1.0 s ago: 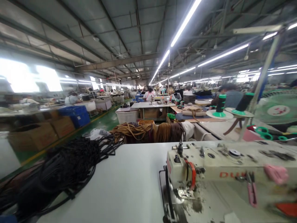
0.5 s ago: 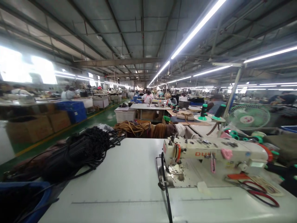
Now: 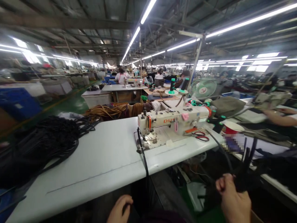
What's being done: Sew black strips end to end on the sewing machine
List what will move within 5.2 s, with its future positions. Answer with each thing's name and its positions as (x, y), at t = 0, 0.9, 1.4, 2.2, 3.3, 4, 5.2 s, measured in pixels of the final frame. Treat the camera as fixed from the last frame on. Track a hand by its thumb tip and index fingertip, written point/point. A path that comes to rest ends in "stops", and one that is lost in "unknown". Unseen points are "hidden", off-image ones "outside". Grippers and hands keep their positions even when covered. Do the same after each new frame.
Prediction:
bundle of black strips: (241, 177) (157, 152) (130, 120) (130, 127) (130, 137) (184, 145) (176, 136)
right hand: (224, 170)/(227, 183) (153, 170)/(156, 171) (129, 144)/(131, 146) (127, 143)/(125, 138) (137, 148)/(134, 148) (185, 150)/(185, 153) (174, 136)/(172, 139)

